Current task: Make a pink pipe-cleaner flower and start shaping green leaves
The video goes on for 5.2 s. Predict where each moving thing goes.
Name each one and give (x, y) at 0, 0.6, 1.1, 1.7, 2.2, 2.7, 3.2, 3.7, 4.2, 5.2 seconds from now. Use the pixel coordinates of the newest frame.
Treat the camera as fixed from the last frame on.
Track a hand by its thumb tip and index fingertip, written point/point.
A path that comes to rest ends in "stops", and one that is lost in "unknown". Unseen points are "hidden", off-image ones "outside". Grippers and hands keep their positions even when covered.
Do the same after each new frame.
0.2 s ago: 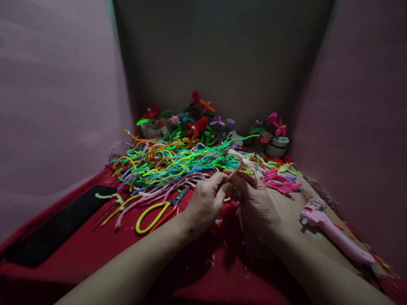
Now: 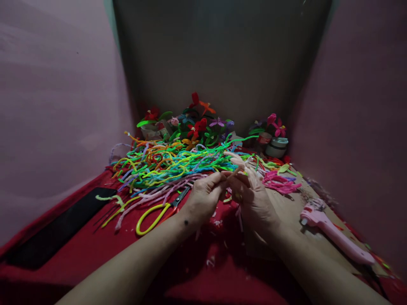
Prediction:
left hand: (231, 183)/(237, 182) (230, 184)/(230, 190) (236, 187)/(235, 193) (233, 178)/(235, 185) (232, 181)/(236, 182) (231, 184)/(230, 181) (223, 183)/(225, 186) (231, 179)/(229, 185) (228, 185)/(233, 188) (232, 179)/(236, 185)

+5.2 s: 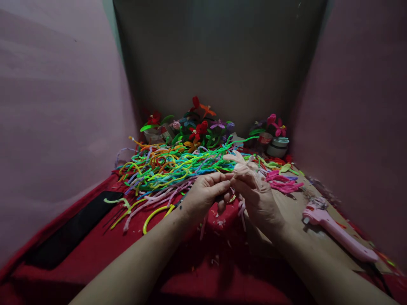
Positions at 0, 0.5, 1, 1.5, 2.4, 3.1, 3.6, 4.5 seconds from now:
pale pink pipe-cleaner flower: (242, 168) (246, 168) (249, 170) (249, 171) (247, 173) (251, 164) (245, 170) (240, 167)
left hand: (233, 180)/(237, 186) (232, 181)/(230, 196) (228, 174)/(233, 178) (259, 207)/(257, 201) (232, 176)/(228, 189) (235, 180)/(231, 177) (229, 185)/(233, 189) (234, 185)/(236, 188)
right hand: (234, 178)/(232, 183) (234, 177)/(232, 178) (237, 181)/(234, 179) (242, 178)/(238, 182) (238, 182)/(234, 187) (241, 172)/(238, 162) (233, 180)/(229, 167) (233, 184)/(233, 181)

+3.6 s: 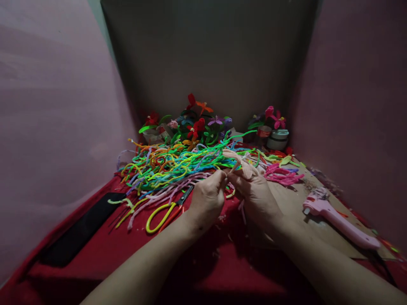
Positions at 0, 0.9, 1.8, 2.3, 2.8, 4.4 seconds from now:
pale pink pipe-cleaner flower: (241, 164) (234, 162) (233, 163) (237, 162) (256, 150) (240, 163)
left hand: (226, 180)/(231, 184) (230, 179)/(233, 182) (227, 177)/(229, 185) (228, 179)/(232, 183) (223, 170)/(228, 178) (231, 180)/(233, 187)
right hand: (229, 174)/(224, 162) (229, 178)/(230, 176) (226, 178)/(221, 176) (228, 178)/(225, 163) (245, 163)/(241, 155) (231, 176)/(229, 178)

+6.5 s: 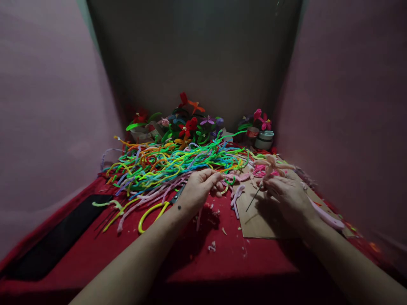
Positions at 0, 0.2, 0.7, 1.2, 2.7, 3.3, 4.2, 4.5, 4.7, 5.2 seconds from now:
pale pink pipe-cleaner flower: (269, 169) (263, 173) (257, 172) stops
green pipe cleaner: (221, 139) (221, 139) (221, 139) (212, 146) (218, 167) (244, 171) (218, 205) (218, 206) (218, 205) (219, 211)
left hand: (225, 174)/(226, 182) (223, 177)/(224, 181) (214, 172)/(216, 174) (192, 155)/(193, 167) (214, 177)/(216, 178) (186, 165)/(190, 168) (214, 146)/(212, 150) (204, 139)/(202, 140) (200, 148)/(198, 147) (181, 177)/(181, 182)
right hand: (264, 181)/(264, 190) (258, 183)/(257, 192) (248, 183)/(248, 180) (224, 213)/(216, 213) (226, 166)/(218, 168) (254, 147)/(247, 148) (225, 169)/(219, 170) (224, 171)/(217, 172) stops

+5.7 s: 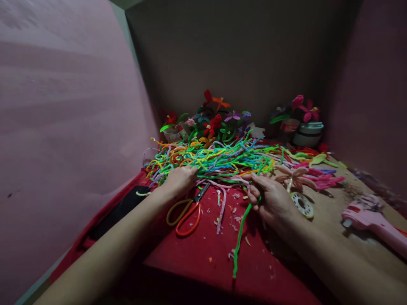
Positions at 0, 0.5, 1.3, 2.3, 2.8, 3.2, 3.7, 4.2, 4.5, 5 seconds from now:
green pipe cleaner: (244, 217) (241, 217) (240, 214) (243, 209) (242, 209) (243, 206) (267, 199) (303, 189) (268, 204) (253, 199)
green pipe cleaner with bent tip: hidden hidden hidden (240, 133) (239, 139) (239, 135) (256, 149) (324, 137) (275, 156) (256, 165)
left hand: (197, 179)/(195, 179) (219, 183)/(221, 185) (231, 153)/(232, 155) (243, 132)/(240, 133) (241, 146)/(241, 143) (246, 141)/(246, 139) (249, 154)/(247, 157) (236, 140)/(240, 131) (254, 175)/(254, 181) (248, 190)/(247, 195)
right hand: (250, 174)/(244, 177) (251, 175)/(245, 177) (249, 175)/(243, 177) (251, 172)/(243, 175) (251, 172)/(241, 173) (253, 169)/(247, 170) (254, 140)/(253, 145) (361, 112)/(358, 116) (291, 136)/(284, 141) (265, 146)/(264, 151)

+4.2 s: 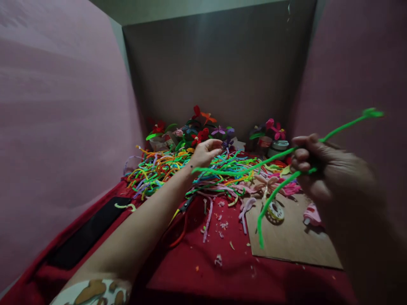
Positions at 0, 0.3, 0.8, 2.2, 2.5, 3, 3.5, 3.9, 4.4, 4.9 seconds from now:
green pipe cleaner: (275, 193) (249, 207) (237, 205) (208, 171) (214, 171) (226, 174) (227, 179) (224, 182) (226, 180) (223, 186)
green pipe cleaner with bent tip: (286, 153) (254, 167) (240, 174) (236, 168) (236, 166) (231, 175) (230, 181) (227, 183) (232, 181) (238, 185)
left hand: (222, 152)/(226, 145) (238, 182)/(238, 188) (233, 196)/(233, 200) (220, 174)/(223, 175) (222, 178)/(224, 175) (225, 184)/(223, 178) (228, 188)/(227, 179) (224, 187)/(225, 180) (224, 190)/(223, 186) (227, 190)/(231, 189)
right hand: (306, 138)/(304, 140) (265, 151)/(260, 155) (247, 158)/(245, 163) (244, 165)/(245, 164) (241, 169)/(240, 167) (235, 175)/(234, 176) (231, 180)/(230, 182) (230, 182)/(228, 184) (228, 181)/(235, 179) (225, 186)/(228, 184)

